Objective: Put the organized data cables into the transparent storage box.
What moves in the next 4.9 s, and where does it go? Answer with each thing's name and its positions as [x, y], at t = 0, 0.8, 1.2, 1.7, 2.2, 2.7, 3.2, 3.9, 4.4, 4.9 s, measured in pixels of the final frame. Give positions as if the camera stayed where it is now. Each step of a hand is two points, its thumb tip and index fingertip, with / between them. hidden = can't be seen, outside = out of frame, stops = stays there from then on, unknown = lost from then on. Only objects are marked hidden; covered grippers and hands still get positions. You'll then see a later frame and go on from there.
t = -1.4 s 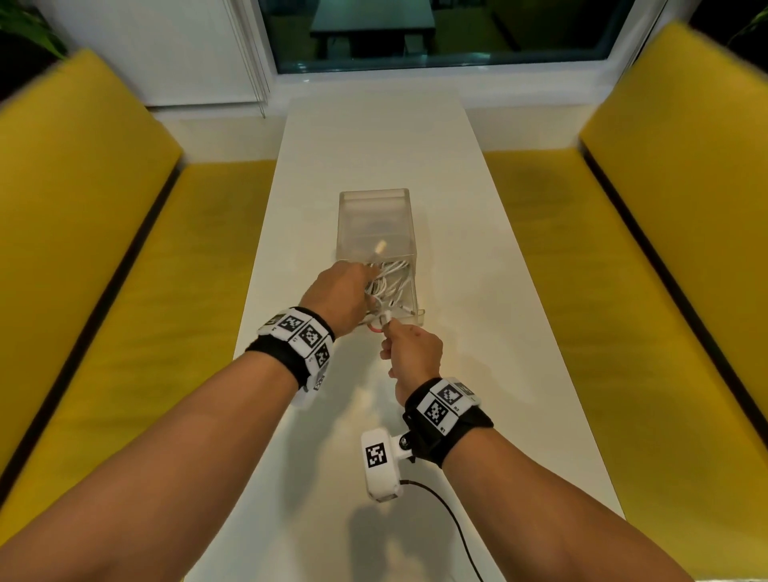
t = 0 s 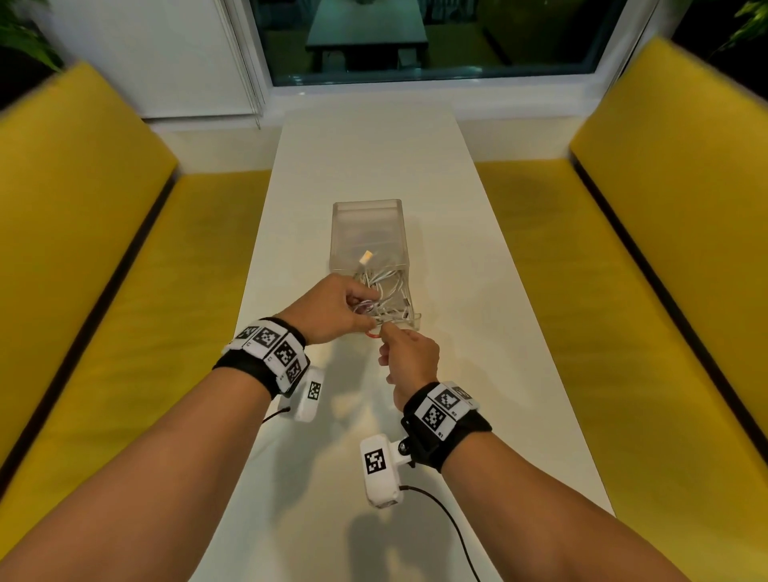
bundle of white data cables: [384, 294] [385, 289] [387, 281] [389, 286] [388, 282] [379, 284] [382, 284] [379, 283] [379, 278] [383, 275]
left hand: [376, 323]/[382, 297] [408, 317]/[388, 319] [400, 295]/[379, 315] [387, 286]/[380, 298] [390, 274]/[386, 284] [375, 309]/[366, 288] [363, 293]/[363, 303] [368, 309]/[375, 300] [356, 290]/[363, 285] [365, 288]/[363, 294]
right hand: [381, 333]/[382, 340] [388, 341]/[384, 344] [381, 341]/[385, 350] [383, 338]/[385, 346] [379, 331]/[382, 338] [381, 327]/[382, 334] [378, 330]/[381, 336] [375, 323]/[377, 332] [375, 318]/[379, 323] [377, 320]/[379, 326]

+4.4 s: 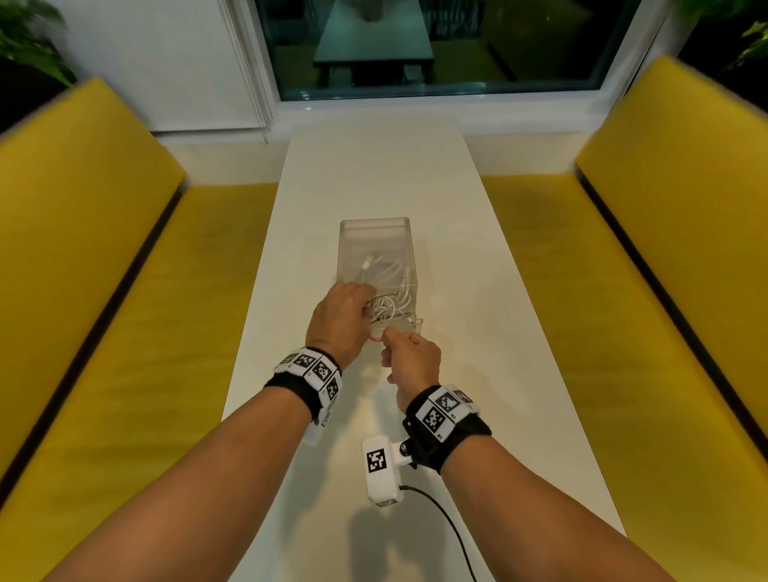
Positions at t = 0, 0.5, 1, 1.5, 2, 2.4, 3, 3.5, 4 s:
left hand: [363, 312]/[370, 306] [372, 309]/[370, 315] [373, 300]/[370, 307] [399, 321]/[393, 305] [412, 322]/[391, 299] [425, 321]/[394, 300] [376, 306]/[376, 305] [385, 302]/[380, 307] [352, 314]/[358, 319]

